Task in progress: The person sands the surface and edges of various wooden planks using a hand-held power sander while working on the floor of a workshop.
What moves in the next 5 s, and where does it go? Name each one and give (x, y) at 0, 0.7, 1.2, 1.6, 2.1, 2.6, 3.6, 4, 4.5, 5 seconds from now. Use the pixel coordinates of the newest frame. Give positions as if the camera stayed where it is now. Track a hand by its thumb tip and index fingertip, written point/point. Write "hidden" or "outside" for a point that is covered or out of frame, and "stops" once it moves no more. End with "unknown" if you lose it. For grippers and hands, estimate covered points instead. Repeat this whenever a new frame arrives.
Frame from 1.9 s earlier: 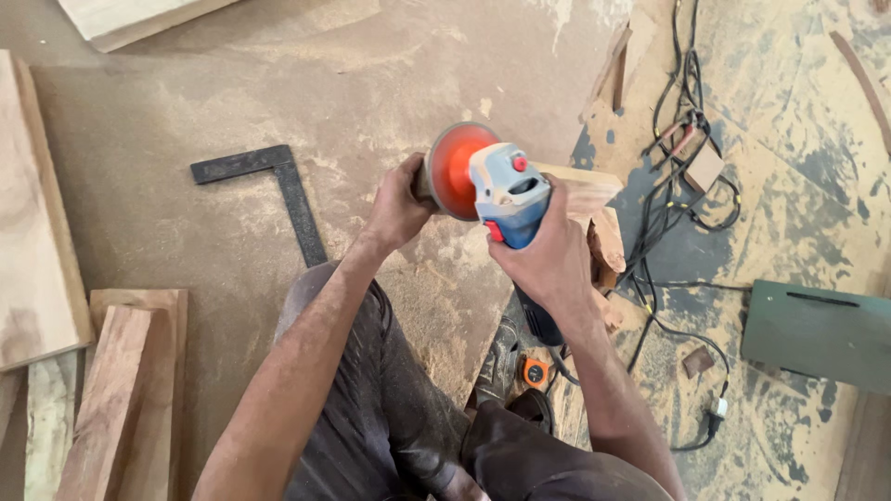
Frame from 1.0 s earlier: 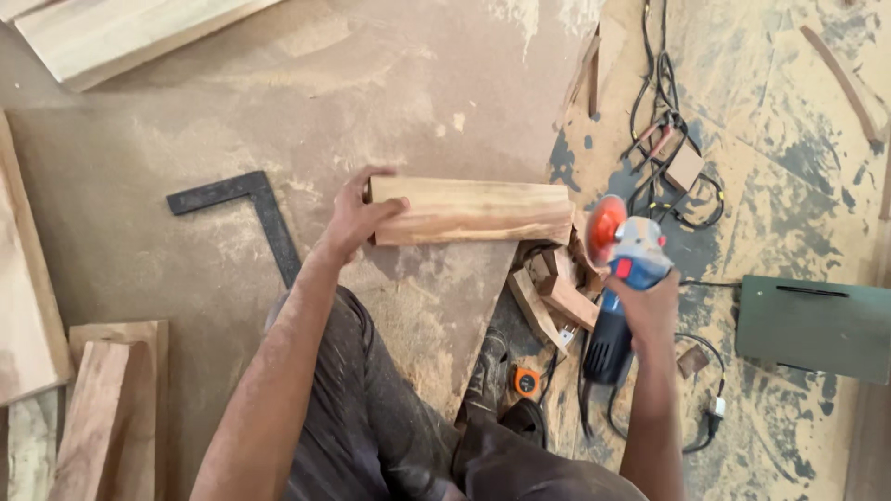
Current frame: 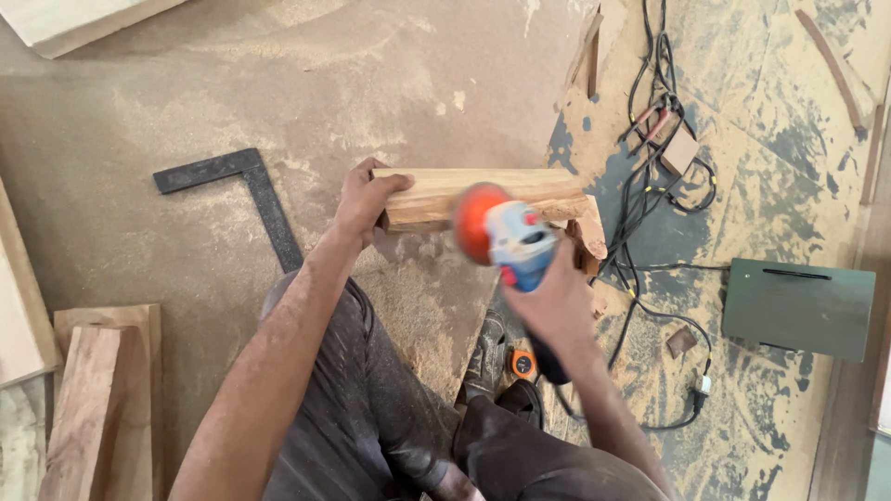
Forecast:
blue power sander with orange disc: (518, 250) (641, 278) (569, 239) (461, 192) (603, 191) (622, 255) (467, 243) (636, 216) (620, 276) (627, 294)
wooden plank with orange-brown edge: (482, 192) (472, 179) (473, 164) (496, 159) (468, 175) (468, 171) (465, 168) (463, 179) (464, 165) (443, 161)
left hand: (407, 181)/(394, 177) (371, 161)/(386, 169) (400, 199)/(385, 173) (409, 201)/(396, 171) (398, 208)/(386, 175) (396, 200)/(373, 148) (379, 168)/(356, 159) (372, 176)/(353, 167) (393, 181)/(373, 157) (362, 183)/(353, 150)
right hand: (503, 282)/(556, 232) (617, 285)/(657, 272) (540, 264)/(602, 222) (450, 224)/(495, 158) (580, 210)/(632, 180) (596, 268)/(639, 251) (460, 278)/(505, 219) (615, 227)/(661, 216) (593, 283)/(633, 265) (599, 299)/(639, 285)

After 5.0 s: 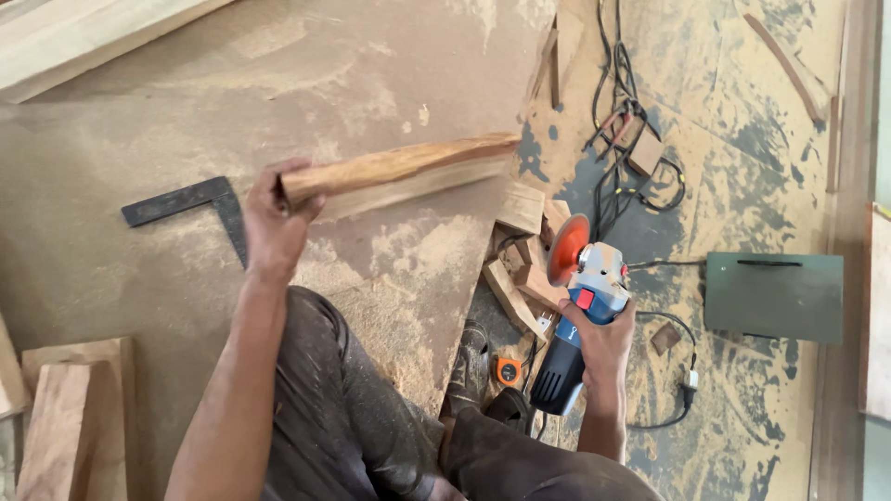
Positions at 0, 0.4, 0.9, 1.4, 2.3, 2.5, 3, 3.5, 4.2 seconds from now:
blue power sander with orange disc: (590, 296) (592, 294) (592, 296) (586, 295) (502, 282) (539, 282) (512, 283) (502, 278) (506, 276)
wooden plank with orange-brown edge: (401, 175) (409, 190) (427, 189) (434, 149) (415, 129) stops
left hand: (319, 201)/(307, 169) (357, 276)/(333, 240) (398, 254)/(362, 207) (425, 197)/(454, 191) (412, 160)/(446, 169) (407, 161)/(454, 172) (411, 159)/(448, 167) stops
right hand: (564, 303)/(602, 286) (564, 302)/(607, 284) (564, 304)/(605, 288) (556, 305)/(600, 287) (474, 307)/(534, 269) (509, 297)/(564, 282) (484, 300)/(544, 261) (475, 303)/(535, 265) (477, 297)/(533, 261)

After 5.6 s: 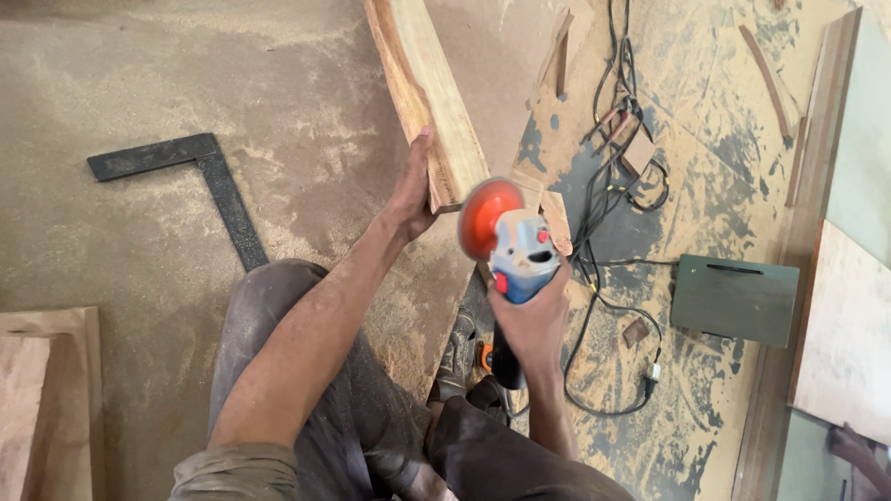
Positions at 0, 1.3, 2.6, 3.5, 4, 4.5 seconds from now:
blue power sander with orange disc: (519, 262) (556, 276) (492, 254) (521, 264) (526, 271) (478, 252)
wooden plank with orange-brown edge: (425, 100) (412, 95) (403, 100) (387, 97) (376, 88) (388, 94)
left hand: (426, 130)/(447, 142) (391, 131)/(420, 156) (384, 125)/(416, 145) (372, 130)/(414, 136) (375, 109)/(404, 120) (393, 118)/(419, 128)
right hand: (494, 284)/(551, 251) (525, 288)/(576, 271) (464, 277)/(529, 235) (487, 278)/(541, 260) (494, 285)/(547, 257) (454, 278)/(510, 232)

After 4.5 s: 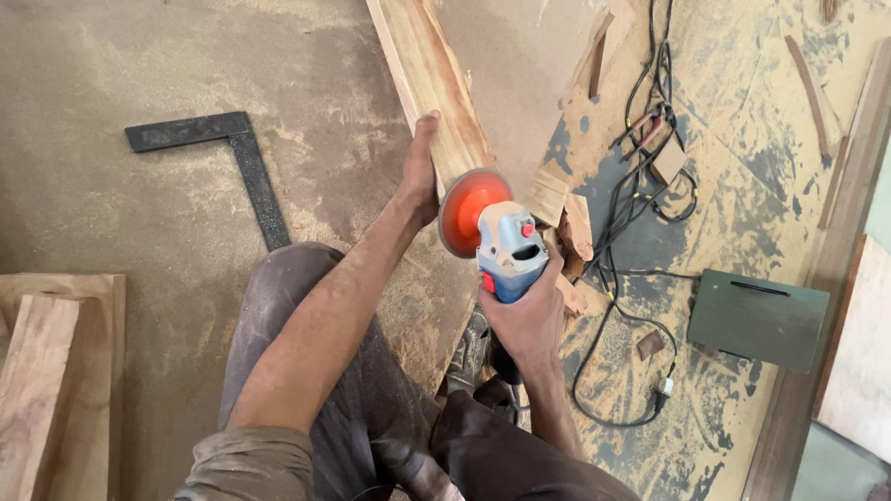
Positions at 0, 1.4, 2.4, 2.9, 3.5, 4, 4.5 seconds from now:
blue power sander with orange disc: (508, 256) (550, 254) (541, 259) (505, 261) (497, 262) (549, 267) (500, 262)
right hand: (482, 281)/(542, 239) (523, 269)/(580, 255) (514, 278)/(569, 256) (481, 288)/(542, 249) (472, 289)/(533, 245) (519, 286)/(577, 265) (480, 290)/(538, 248)

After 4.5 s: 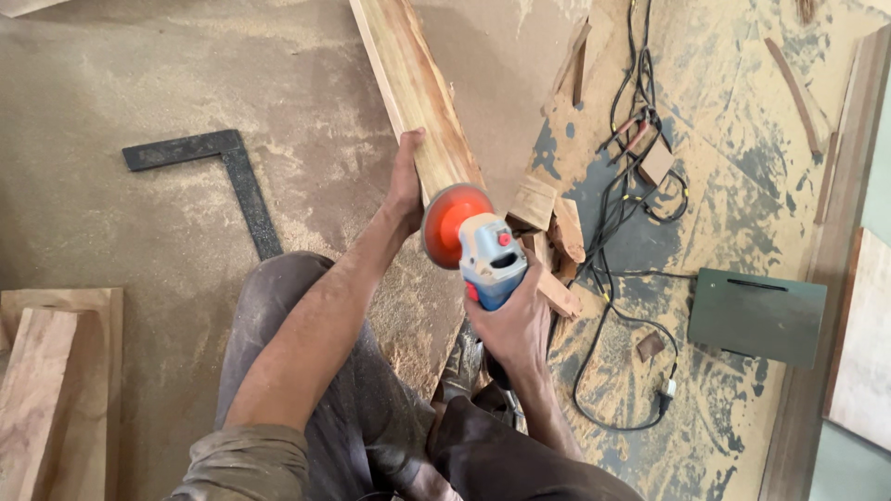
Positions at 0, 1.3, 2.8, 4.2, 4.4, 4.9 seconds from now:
blue power sander with orange disc: (489, 264) (497, 249) (492, 255) (542, 274) (546, 273) (560, 277)
wooden plank with orange-brown edge: (416, 99) (399, 93) (402, 96) outside outside outside
wide pale pinkish plank: hidden hidden hidden outside outside (57, 103)
narrow reddish wooden batten: (35, 405) (35, 405) (35, 405) (35, 405) (35, 405) (40, 449)
left hand: (420, 135)/(447, 142) (383, 125)/(405, 139) (381, 123)/(404, 132) outside outside (63, 161)/(109, 163)
right hand: (470, 293)/(526, 249) (471, 275)/(529, 234) (465, 282)/(526, 242) (514, 273)/(555, 263) (515, 273)/(559, 257) (532, 275)/(577, 263)

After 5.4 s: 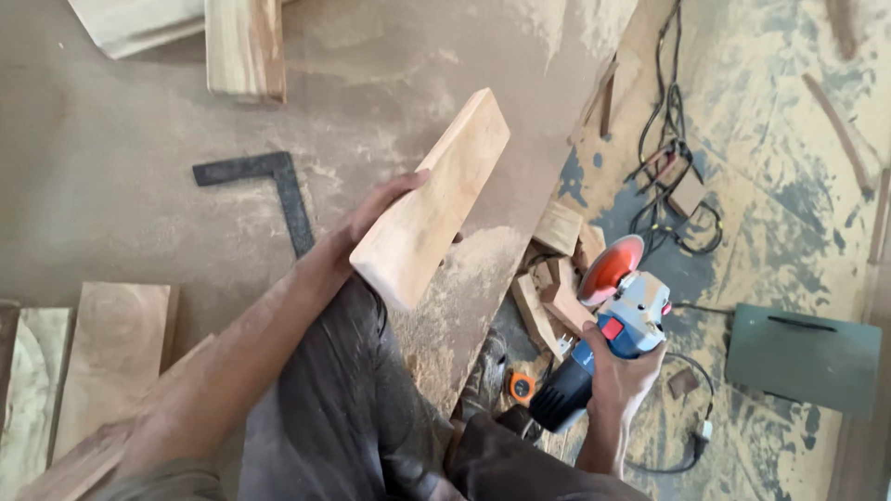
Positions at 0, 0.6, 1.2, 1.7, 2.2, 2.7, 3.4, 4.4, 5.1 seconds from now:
blue power sander with orange disc: (618, 328) (602, 321) (606, 319) (597, 303) (581, 300) (591, 315) (620, 315) (545, 220) (657, 235)
wide pale pinkish plank: (434, 199) (392, 43) (177, 14) (258, 43) stops
cream plank with saw marks and bark edge: outside outside outside outside outside outside (496, 183) (539, 196) (532, 199)
left hand: (423, 175)/(459, 194) (384, 51)/(385, 39) outside/(149, 4) outside outside outside (441, 223)/(391, 136) (460, 208)/(454, 177) (457, 214)/(433, 167)
right hand: (589, 325)/(636, 320) (572, 318)/(614, 312) (578, 315)/(621, 307) (568, 301)/(600, 284) (551, 257)/(585, 231) (561, 316)/(610, 304) (588, 323)/(639, 318) (522, 248)/(577, 203) (634, 253)/(688, 241)

